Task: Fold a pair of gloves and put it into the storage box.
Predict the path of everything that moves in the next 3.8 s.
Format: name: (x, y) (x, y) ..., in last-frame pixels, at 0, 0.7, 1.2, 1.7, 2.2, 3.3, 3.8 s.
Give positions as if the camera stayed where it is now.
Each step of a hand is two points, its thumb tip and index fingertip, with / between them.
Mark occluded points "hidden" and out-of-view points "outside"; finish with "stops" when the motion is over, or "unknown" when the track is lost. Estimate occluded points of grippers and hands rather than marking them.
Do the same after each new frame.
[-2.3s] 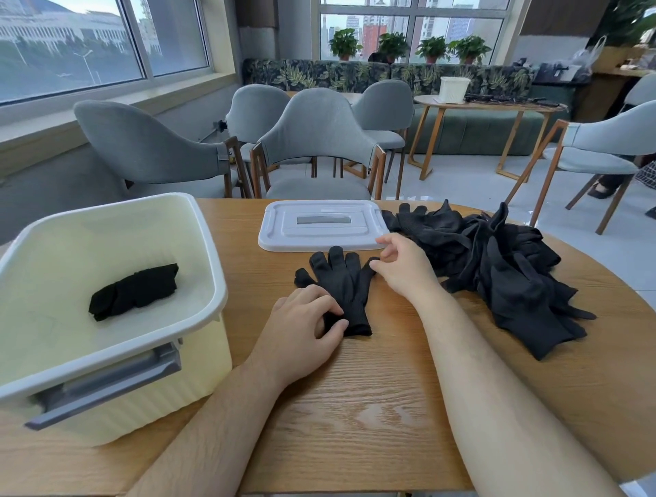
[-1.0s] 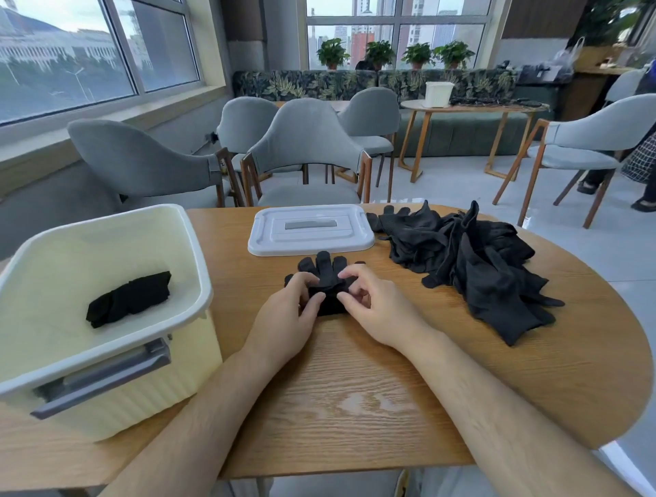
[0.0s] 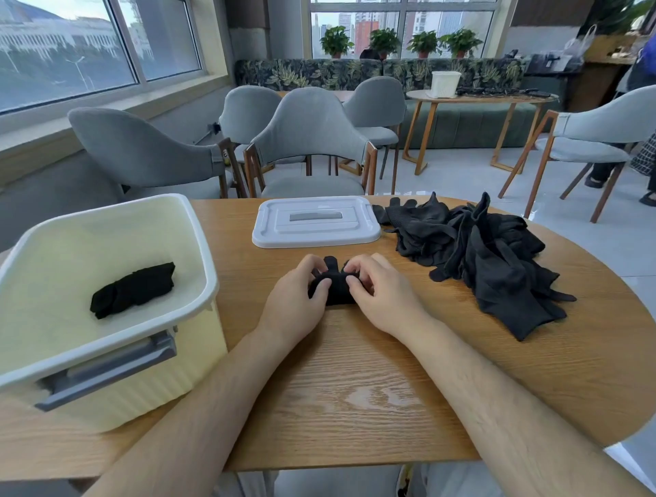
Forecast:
pair of black gloves: (334, 285) (341, 290) (341, 286) (355, 264) (325, 201) (132, 311) (132, 301)
left hand: (326, 278)/(325, 271) (323, 286)/(329, 278) (343, 297)/(332, 286) (347, 285)/(347, 271) (309, 184)/(313, 211) (115, 300)/(110, 302) (70, 197)/(67, 191)
right hand: (349, 275)/(344, 272) (357, 284)/(351, 288) (358, 274)/(351, 275) (366, 263)/(367, 260) (345, 201)/(350, 194) (147, 301)/(157, 295) (129, 220)/(128, 212)

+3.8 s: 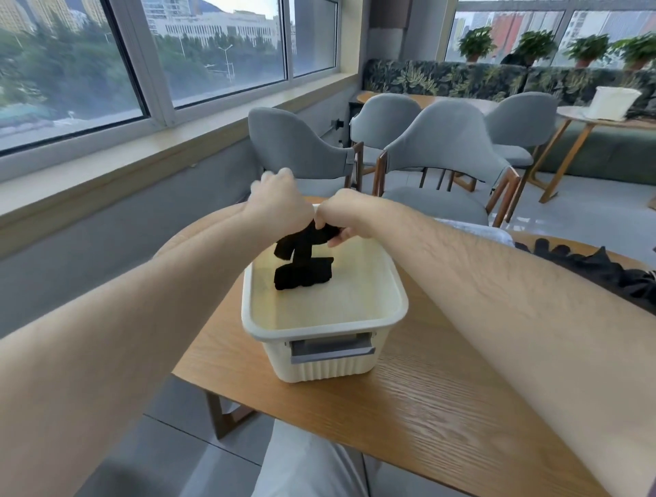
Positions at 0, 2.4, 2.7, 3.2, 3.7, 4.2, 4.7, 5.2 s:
black glove: hidden hidden hidden (588, 296) (617, 282) (508, 299) (483, 317) (478, 320)
left hand: (294, 202)/(289, 196) (511, 283)/(505, 298) (485, 303)/(477, 318) (491, 309)/(483, 320) (497, 302)/(494, 317) (495, 305)/(476, 283) (480, 335)/(475, 325) (485, 334)/(484, 312)
right hand: (323, 225)/(323, 219) (540, 285)/(553, 310) (529, 321)/(529, 331) (571, 306)/(578, 283) (592, 291)/(598, 289) (518, 306)/(507, 297) (500, 316)/(497, 308) (543, 308)/(538, 296)

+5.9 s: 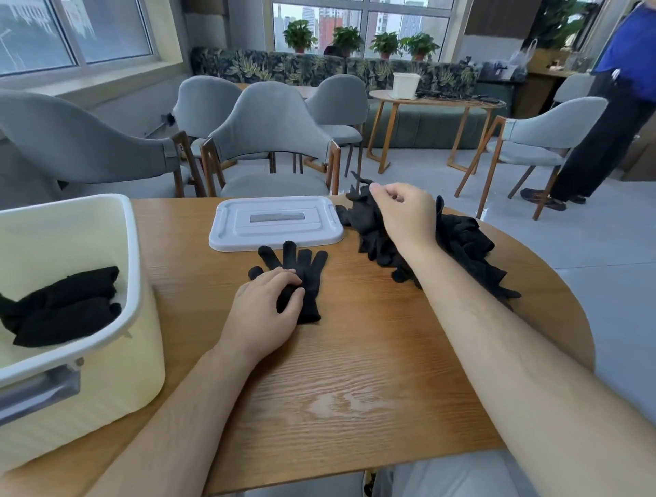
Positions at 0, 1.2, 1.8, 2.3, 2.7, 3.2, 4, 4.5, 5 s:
black glove: (371, 220) (298, 295) (327, 229) (304, 261) (292, 279) (279, 283) (275, 283) (274, 281) (281, 287)
left hand: (298, 289)/(302, 283) (285, 272)/(295, 265) (260, 268)/(253, 270) (288, 315)/(283, 310) (289, 316)/(282, 303) (285, 316)/(282, 317) (285, 315)/(281, 318) (286, 315)/(281, 318) (299, 328)/(295, 312)
right hand: (377, 185)/(373, 195) (320, 242)/(322, 224) (344, 240)/(343, 225) (320, 273)/(314, 262) (304, 296)/(297, 284) (266, 273)/(271, 280) (266, 258)/(273, 274) (267, 253)/(264, 259) (335, 259)/(328, 258)

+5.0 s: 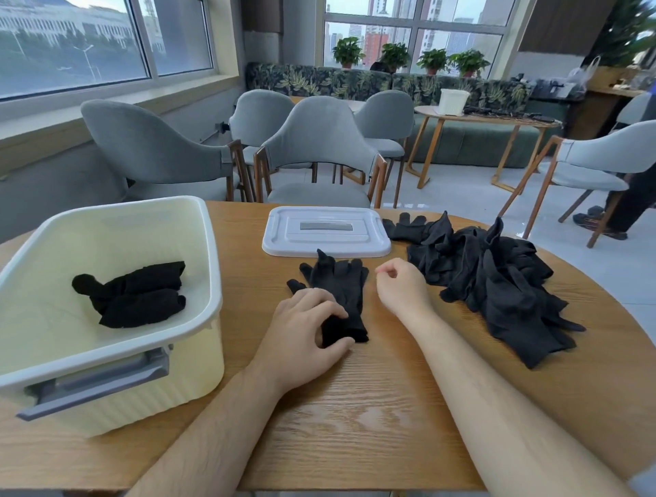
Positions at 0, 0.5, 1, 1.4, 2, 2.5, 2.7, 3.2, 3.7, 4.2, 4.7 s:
black glove: (339, 295) (344, 293) (330, 293) (324, 294) (336, 293) (338, 293) (340, 294) stops
left hand: (351, 338)/(347, 321) (353, 340)/(352, 336) (352, 340)/(353, 336) (354, 339)/(353, 334) (353, 335)/(354, 333) (354, 334)/(355, 332) (353, 332)/(354, 333) (337, 309)/(329, 278) (342, 321)/(339, 315) (334, 296)/(328, 286) (331, 318)/(334, 300)
right hand: (385, 273)/(377, 271) (365, 280)/(371, 285) (318, 265)/(329, 273) (318, 264)/(319, 270) (326, 264)/(333, 268) (350, 261)/(355, 266) (366, 252)/(367, 252) (345, 310)/(338, 285) (353, 322)/(347, 313) (354, 296)/(351, 295) (357, 309)/(347, 297)

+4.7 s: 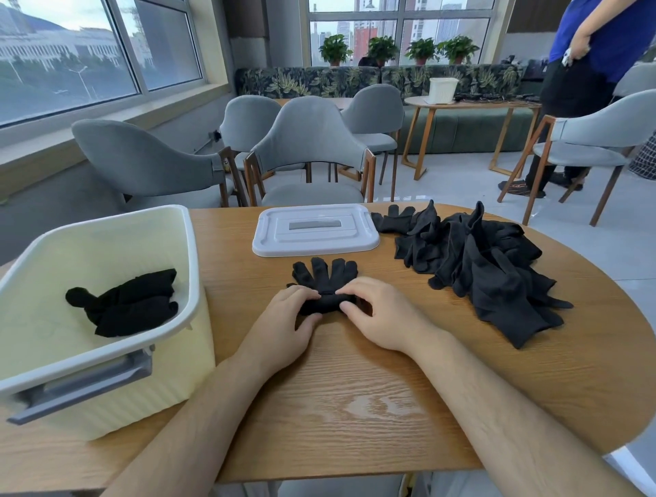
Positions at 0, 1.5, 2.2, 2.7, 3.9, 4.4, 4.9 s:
black glove: (327, 294) (342, 303) (361, 263) (301, 216) (131, 334) (132, 338) (126, 333)
black glove: (327, 292) (342, 302) (362, 262) (301, 214) (129, 334) (131, 338) (126, 333)
left hand: (319, 313)/(321, 295) (337, 295)/(330, 295) (341, 280)/(342, 264) (272, 210)/(266, 231) (109, 336)/(107, 332) unknown
right hand: (343, 303)/(333, 292) (348, 282)/(352, 294) (369, 240)/(361, 265) (321, 200)/(316, 211) (134, 328)/(150, 312) (137, 327)/(161, 314) (137, 249)/(143, 256)

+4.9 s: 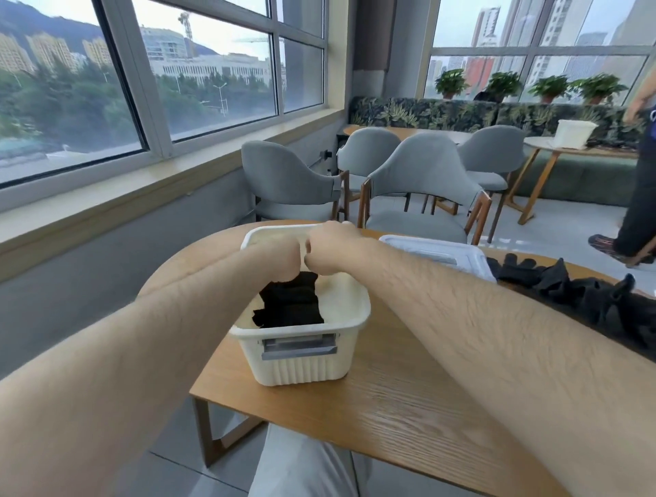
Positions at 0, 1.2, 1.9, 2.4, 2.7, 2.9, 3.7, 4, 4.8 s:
black glove: hidden (559, 297) (558, 303) (531, 324) (526, 319) (521, 315) (454, 311) (444, 314) (466, 314)
left hand: (281, 266)/(279, 273) (465, 321)/(449, 337) (463, 309)/(445, 329) (464, 312)/(448, 330) (465, 311)/(449, 330) (464, 312)/(449, 331) (440, 289)/(439, 298) (451, 323)/(439, 298) (432, 309)/(419, 297)
right hand: (317, 256)/(319, 262) (521, 319)/(524, 308) (588, 295)/(593, 280) (525, 298)/(538, 302) (522, 299)/(541, 291) (527, 296)/(535, 288) (471, 327)/(466, 313) (463, 318)/(475, 328) (443, 345)/(444, 313)

